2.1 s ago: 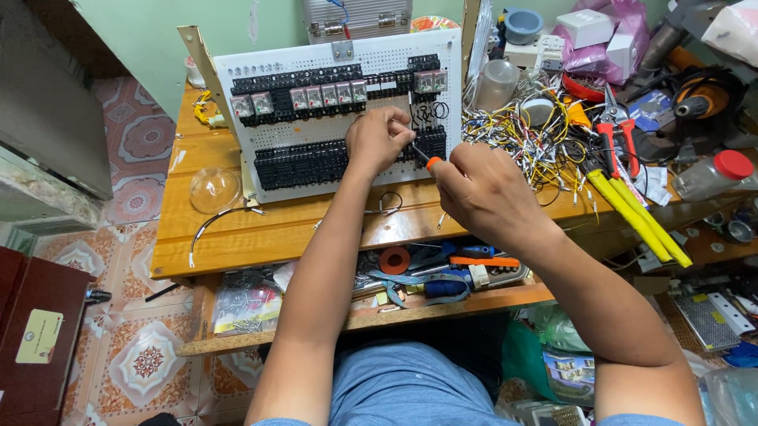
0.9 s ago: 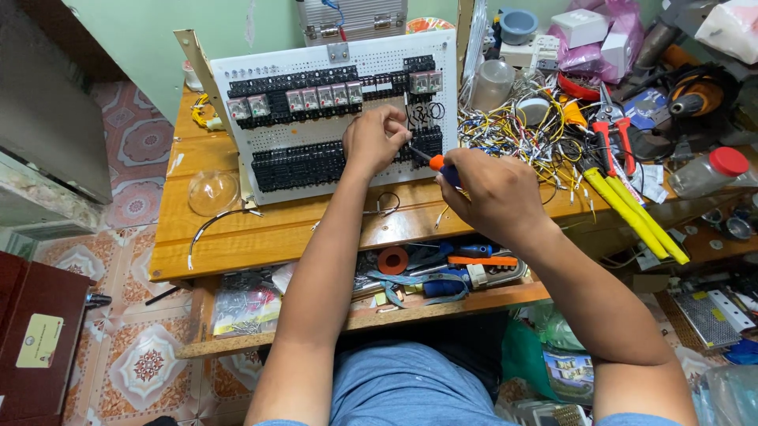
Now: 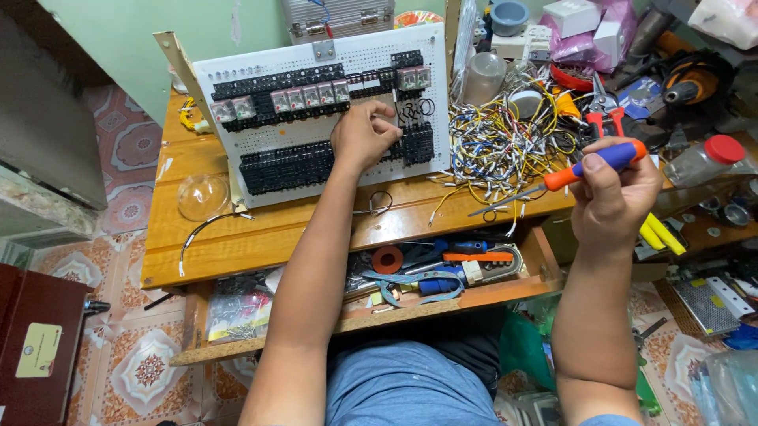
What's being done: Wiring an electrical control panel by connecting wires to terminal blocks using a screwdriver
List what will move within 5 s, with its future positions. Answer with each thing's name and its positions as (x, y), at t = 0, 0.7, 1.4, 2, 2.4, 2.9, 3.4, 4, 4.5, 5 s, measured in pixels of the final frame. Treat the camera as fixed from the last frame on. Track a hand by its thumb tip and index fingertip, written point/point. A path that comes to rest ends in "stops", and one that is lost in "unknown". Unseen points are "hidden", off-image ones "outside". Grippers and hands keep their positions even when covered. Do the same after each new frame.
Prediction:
orange and blue screwdriver: (561, 179) (564, 136) (549, 113) (587, 108) (470, 175) (530, 154) (447, 215) (525, 172) (522, 147) (441, 151)
short brown wire with white ends: hidden hidden hidden hidden (431, 179) (407, 203) (427, 206) (414, 205) (396, 210) (396, 210)
left hand: (397, 131)/(393, 116) (402, 125)/(396, 113) (403, 125)/(397, 115) (404, 127)/(404, 127) (420, 186)/(427, 188) (431, 199)/(432, 185) (418, 212)/(421, 208) (400, 218)/(397, 210) (404, 184)/(402, 166) (378, 173)/(396, 175)
right hand: (591, 159)/(593, 156) (547, 144)/(551, 133) (543, 127)/(550, 113) (544, 116)/(553, 105) (451, 183)/(449, 178) (510, 160)/(507, 150) (440, 217)/(442, 206) (522, 182)/(519, 172) (501, 156)/(505, 152) (420, 156)/(420, 153)

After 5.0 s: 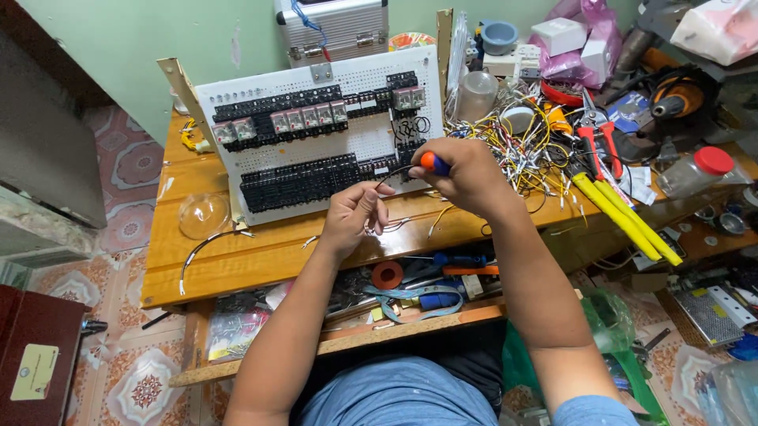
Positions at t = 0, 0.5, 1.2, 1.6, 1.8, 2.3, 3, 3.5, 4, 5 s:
orange and blue screwdriver: (435, 166) (417, 185) (430, 185) (430, 185) (427, 185) (429, 182) (418, 186) (417, 186) (427, 181) (450, 168)
short black wire with white ends: (393, 173) (375, 172) (383, 186) (384, 187) (382, 186) (390, 185) (380, 180) (382, 180) (385, 179) (386, 128)
left hand: (374, 188)/(392, 190) (375, 189)/(380, 170) (379, 188)/(384, 183) (380, 187)/(384, 180) (380, 189)/(385, 182) (382, 187)/(386, 178) (371, 185)/(373, 176) (376, 185)/(378, 178) (375, 172)/(374, 172) (386, 130)/(385, 132)
right hand: (415, 171)/(415, 168) (400, 189)/(400, 184) (395, 180)/(393, 174) (397, 177)/(395, 176) (396, 174)/(395, 177) (402, 171)/(403, 178) (389, 183)/(391, 178) (386, 184)/(388, 179) (396, 176)/(396, 169) (422, 162)/(422, 164)

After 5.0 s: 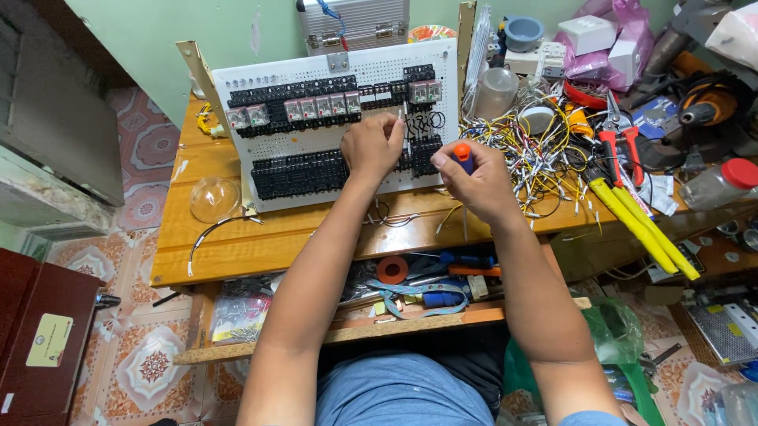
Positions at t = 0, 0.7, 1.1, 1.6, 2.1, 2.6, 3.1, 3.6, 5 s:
orange and blue screwdriver: (463, 166) (451, 119) (436, 106) (430, 105) (429, 122) (420, 100) stops
right hand: (435, 157)/(435, 160) (440, 127)/(451, 109) (427, 114)/(440, 98) (420, 113)/(432, 98) (418, 131)/(422, 120) (409, 105)/(424, 90) (431, 104)/(420, 84) (417, 99)/(426, 90) (413, 98)/(418, 87)

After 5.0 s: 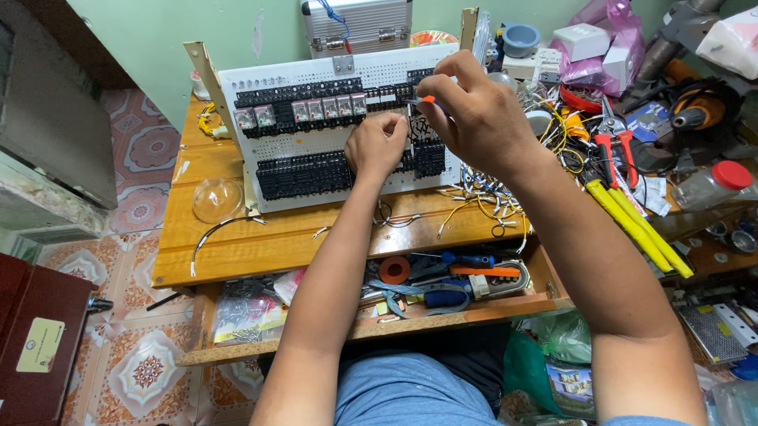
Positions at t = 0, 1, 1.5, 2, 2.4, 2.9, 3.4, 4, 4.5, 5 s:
right hand: (420, 100)/(426, 89) (430, 109)/(425, 94) (427, 107)/(425, 94) (431, 108)/(432, 83) (435, 107)/(433, 61) (422, 101)/(441, 63) (431, 94)/(431, 73) (416, 95)/(438, 84) stops

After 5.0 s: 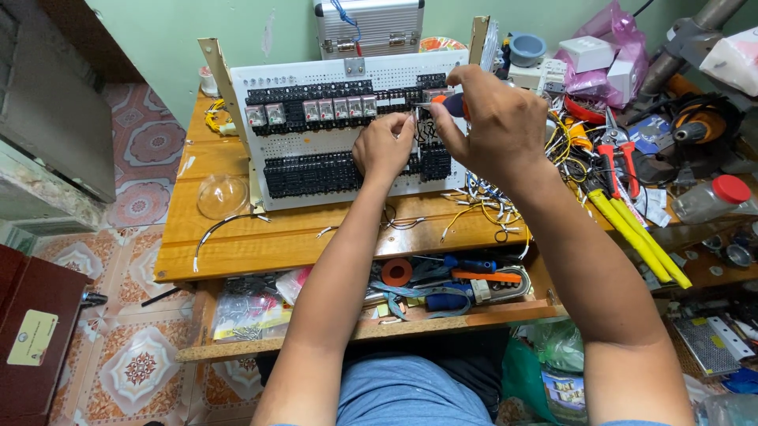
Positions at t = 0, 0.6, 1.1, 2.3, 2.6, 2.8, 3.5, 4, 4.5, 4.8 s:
orange and blue screwdriver: (444, 104) (444, 103) (442, 105) (442, 127) (464, 140) (468, 153) (470, 171) (457, 178) stops
left hand: (412, 117)/(413, 121) (412, 117)/(413, 121) (411, 117)/(413, 122) (410, 142)/(411, 135) (414, 143)/(413, 143) stops
right hand: (433, 102)/(453, 83) (444, 106)/(457, 79) (435, 101)/(454, 90) (439, 128)/(451, 120) (464, 141)/(474, 133) (471, 158)/(483, 148) (470, 177)/(483, 169) (452, 183)/(466, 177) (449, 185)/(462, 178) (447, 187)/(461, 180)

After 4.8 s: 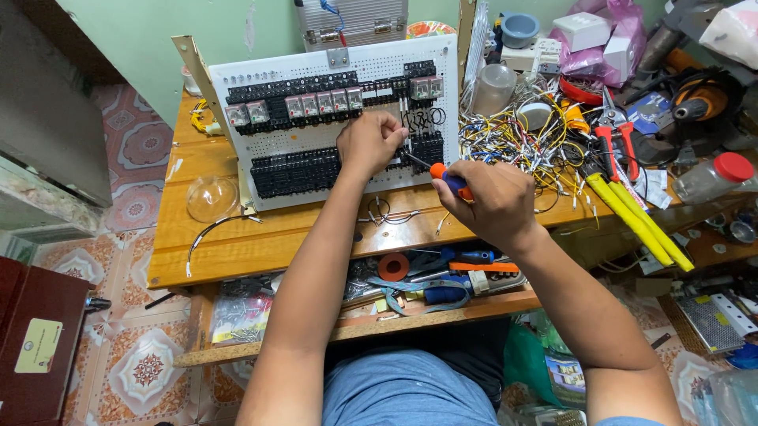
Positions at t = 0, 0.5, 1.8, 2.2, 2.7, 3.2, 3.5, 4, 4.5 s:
orange and blue screwdriver: (441, 173) (439, 176) (444, 190) (442, 189) (433, 169) stops
right hand: (436, 180)/(451, 173) (435, 185)/(446, 179) (444, 205)/(451, 200) (445, 204)/(449, 197) (435, 176)/(441, 161) (431, 178)/(432, 174) (435, 178)/(430, 174) (436, 180)/(434, 178) (436, 179)/(439, 177)

